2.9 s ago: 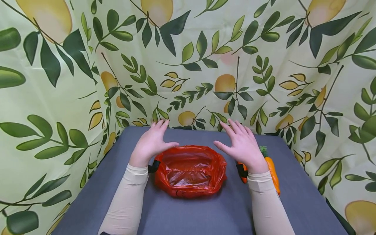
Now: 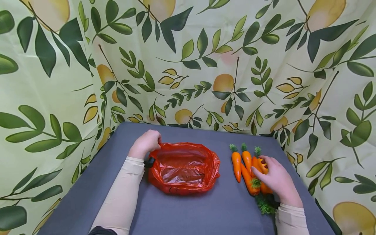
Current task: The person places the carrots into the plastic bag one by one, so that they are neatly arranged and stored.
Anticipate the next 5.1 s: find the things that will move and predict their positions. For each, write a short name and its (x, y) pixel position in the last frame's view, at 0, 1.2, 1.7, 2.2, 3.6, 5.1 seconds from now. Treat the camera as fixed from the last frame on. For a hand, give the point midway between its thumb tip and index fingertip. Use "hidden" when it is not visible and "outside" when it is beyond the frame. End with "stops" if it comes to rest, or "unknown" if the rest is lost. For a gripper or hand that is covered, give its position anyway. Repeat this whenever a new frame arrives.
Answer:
slender orange carrot: (256, 167) (256, 167) (254, 167) (255, 167) (246, 154) (197, 142)
right hand: (259, 164) (257, 170) (257, 173) (259, 178) (249, 160) (204, 150)

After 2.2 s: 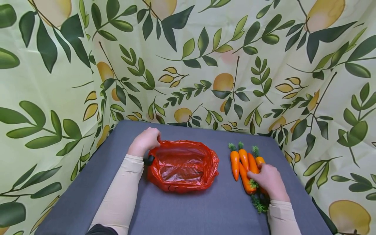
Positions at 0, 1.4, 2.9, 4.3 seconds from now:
slender orange carrot: (254, 166) (245, 153) (197, 141) (182, 156)
right hand: (258, 176) (248, 159) (204, 148) (188, 161)

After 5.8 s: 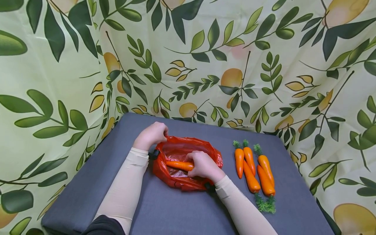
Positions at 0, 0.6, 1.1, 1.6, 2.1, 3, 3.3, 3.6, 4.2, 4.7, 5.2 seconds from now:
right hand: (188, 170) (188, 170) (188, 169) (192, 158) (215, 140) (273, 136) (277, 143) (278, 150) (271, 160) (269, 162) (270, 165)

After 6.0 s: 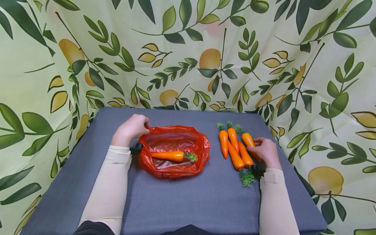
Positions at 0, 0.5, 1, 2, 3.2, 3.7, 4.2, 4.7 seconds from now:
light orange carrot: (250, 144) (255, 136) (252, 117) (229, 113) (197, 123) (182, 132) (176, 138) (175, 142)
right hand: (254, 145) (258, 137) (255, 119) (232, 113) (199, 124) (185, 134) (178, 141) (176, 144)

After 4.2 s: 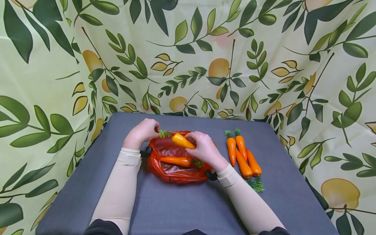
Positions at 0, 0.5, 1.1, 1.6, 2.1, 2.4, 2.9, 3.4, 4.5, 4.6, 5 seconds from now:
light orange carrot: (184, 142) (184, 146) (184, 151) stops
right hand: (187, 145) (185, 149) (185, 153) (185, 155) (186, 149) (190, 140) (213, 123) (235, 116) (246, 125) (245, 127) (244, 134)

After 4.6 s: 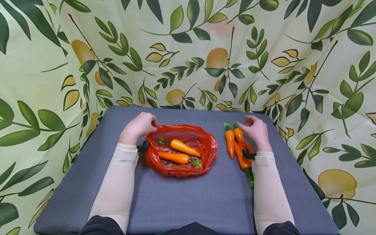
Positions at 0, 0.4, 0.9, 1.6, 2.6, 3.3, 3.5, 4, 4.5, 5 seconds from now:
orange carrot with green top: (240, 138) (240, 138) (240, 138) (240, 137) (244, 122) (236, 117) (232, 117) (213, 121) (193, 129) (182, 140)
right hand: (244, 120) (242, 127) (241, 132) (242, 132) (246, 114) (236, 109) (232, 110) (212, 115) (191, 126) (178, 139)

